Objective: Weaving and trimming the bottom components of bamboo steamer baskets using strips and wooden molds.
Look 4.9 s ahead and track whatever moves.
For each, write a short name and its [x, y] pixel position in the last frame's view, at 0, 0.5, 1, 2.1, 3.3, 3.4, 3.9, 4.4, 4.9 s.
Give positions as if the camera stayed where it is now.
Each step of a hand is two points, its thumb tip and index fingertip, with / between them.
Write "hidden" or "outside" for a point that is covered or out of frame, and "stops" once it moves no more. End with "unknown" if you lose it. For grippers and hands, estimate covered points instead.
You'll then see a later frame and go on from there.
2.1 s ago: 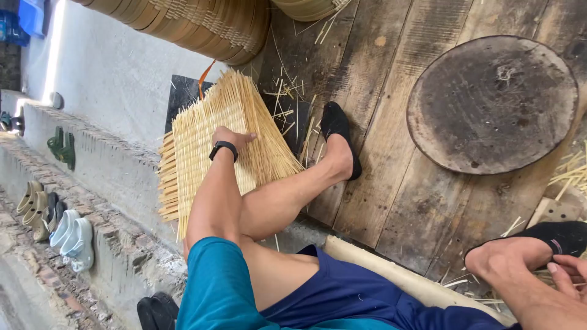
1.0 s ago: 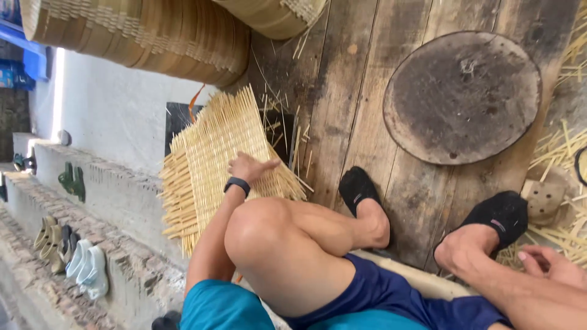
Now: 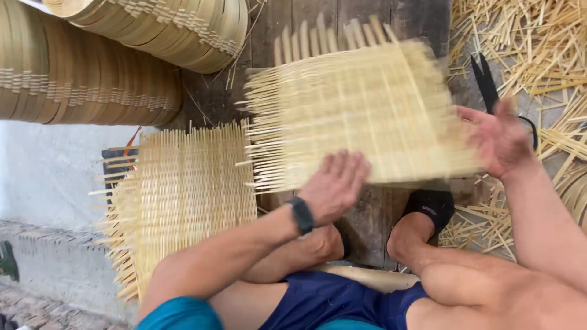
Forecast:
woven bamboo mat: [358, 115] [382, 111] stops
thin bamboo hoop: hidden hidden hidden outside [449, 236] [454, 236] [409, 94] [392, 148] [379, 113]
left hand: [349, 188]/[364, 159] [349, 137]/[327, 113] [352, 136]/[334, 103] [375, 177]/[395, 125] [340, 110]/[356, 165] [340, 103]/[358, 158] [278, 99]/[304, 103] [292, 77]/[295, 106] [269, 90]/[279, 114]
right hand: [504, 95]/[448, 111] [435, 122]/[440, 114] [436, 125]/[440, 118] outside [386, 135]/[418, 150] [391, 134]/[418, 150] [585, 55]/[572, 20] [520, 86]/[502, 64] [510, 100]/[505, 77]

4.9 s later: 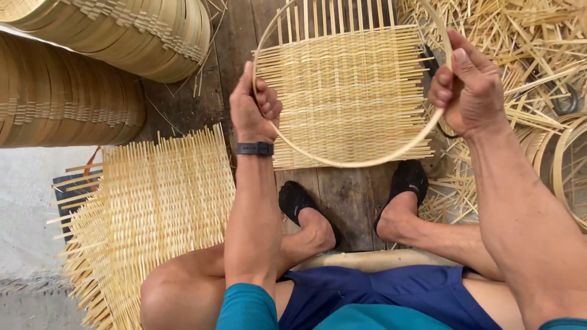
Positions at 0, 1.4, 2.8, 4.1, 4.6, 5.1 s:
woven bamboo mat: [344, 96] [344, 96] [352, 79] [341, 96] [346, 98] [340, 100]
thin bamboo hoop: [353, 73] [347, 94] [352, 84] [341, 96] [348, 97] [340, 100]
left hand: [243, 63]/[257, 85] [286, 110]/[282, 106] [335, 29]/[334, 28] [327, 34]/[322, 49] [290, 60]/[292, 76] [261, 73]/[270, 78]
right hand: [459, 47]/[452, 30] [405, 91]/[413, 85] [324, 150]/[323, 114] [363, 31]/[357, 41] [301, 49]/[319, 48] [396, 20]/[402, 18]

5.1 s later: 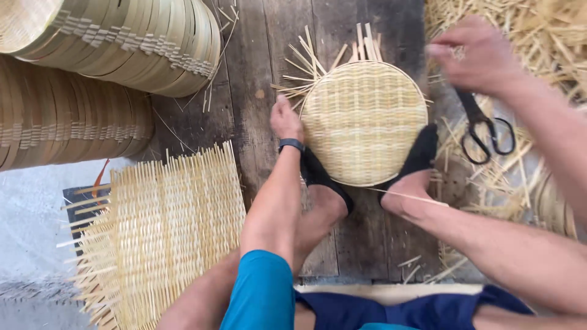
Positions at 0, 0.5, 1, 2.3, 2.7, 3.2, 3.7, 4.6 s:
woven bamboo mat: [364, 124] [356, 110] [374, 90] [372, 136] [373, 131] [373, 131] [381, 134] [381, 141]
thin bamboo hoop: [364, 124] [356, 110] [374, 89] hidden hidden hidden hidden [381, 142]
large black scissors: [475, 115] [475, 115] [475, 115] [480, 141] [477, 105] [478, 151] [459, 135] [461, 126]
left hand: [282, 95]/[290, 97] [291, 115]/[289, 122] [274, 101]/[293, 101] [398, 145]/[351, 101] [397, 145]/[357, 93] [399, 144]/[358, 94] [409, 144]/[363, 99] [387, 173]/[396, 107]
right hand: [433, 51]/[440, 48] [448, 121]/[451, 119] [475, 99]/[458, 111] [469, 153]/[491, 165] [460, 130]/[458, 141] [461, 163]/[481, 170] [471, 149]/[484, 154] [478, 134]/[492, 141]

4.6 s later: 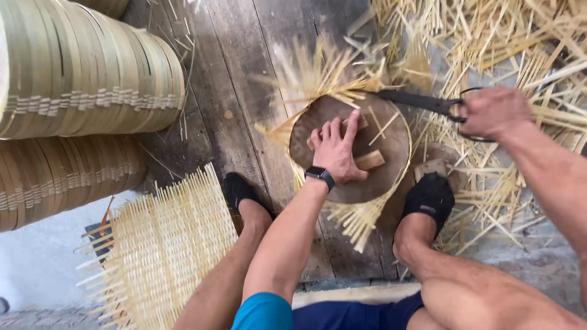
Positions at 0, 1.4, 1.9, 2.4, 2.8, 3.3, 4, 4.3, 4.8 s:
large black scissors: [442, 106] [414, 103] [397, 102] [393, 98] [423, 104] [428, 95] [391, 95] [428, 97] [422, 100]
left hand: [363, 177]/[356, 110] [365, 179]/[362, 121] [375, 163]/[334, 120] [365, 176]/[352, 124] [352, 171]/[366, 134] [346, 176]/[371, 148] [369, 121]/[310, 135] [378, 143]/[321, 127] [376, 169]/[334, 127]
right hand: [461, 113]/[479, 117] [422, 104]/[444, 103] [410, 119]/[433, 90] [402, 110]/[436, 83] [429, 113]/[461, 114] [456, 102]/[467, 100] [435, 89]/[436, 87] [445, 104]/[467, 116] [437, 109]/[465, 114]

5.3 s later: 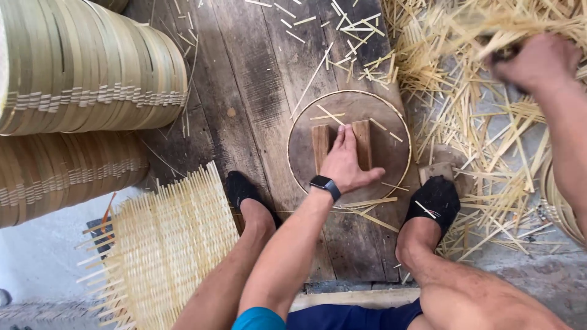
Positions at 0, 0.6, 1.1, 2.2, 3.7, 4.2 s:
woven bamboo mat: [349, 149] [354, 154] [349, 157] [357, 144] [399, 119] [297, 126]
round wooden mold: [349, 149] [354, 154] [349, 157] [358, 144] [406, 132] [467, 147]
thin bamboo hoop: [349, 149] [354, 154] [349, 157] [357, 144] [399, 121] [297, 126]
large black scissors: [504, 55] [500, 80] stops
left hand: [381, 172]/[343, 124] [381, 97]/[372, 96] [342, 81]/[341, 82] [311, 176]/[317, 179] [367, 156]/[355, 130] [269, 168]/[279, 157]
right hand: [487, 64]/[529, 69] [410, 144]/[417, 137] [404, 145]/[419, 137] [407, 166]/[409, 168] [396, 158]/[390, 137] [512, 166]/[487, 152]

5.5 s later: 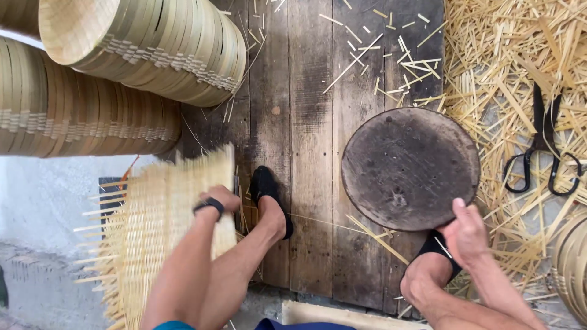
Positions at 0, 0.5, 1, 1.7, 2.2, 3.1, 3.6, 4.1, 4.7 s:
woven bamboo mat: [176, 229] [210, 141] [386, 162] [390, 160] [392, 168] [400, 174] stops
round wooden mold: [410, 169] [376, 163] hidden hidden hidden hidden hidden hidden hidden
thin bamboo hoop: hidden hidden hidden hidden hidden outside [472, 116] [418, 161] [414, 186]
left hand: [235, 199]/[226, 200] [194, 175]/[195, 152] [372, 236]/[392, 214] [350, 184]/[327, 163] [372, 231]/[394, 189] [483, 228]/[502, 175] [314, 125]/[336, 125] [309, 115]/[318, 132] [329, 113]/[322, 137]
right hand: [459, 197]/[442, 196] [428, 206]/[416, 211] [446, 177]/[446, 171] [448, 178]/[450, 169] [451, 186]/[455, 179] outside outside [514, 138]/[500, 117] [518, 157]/[505, 140]

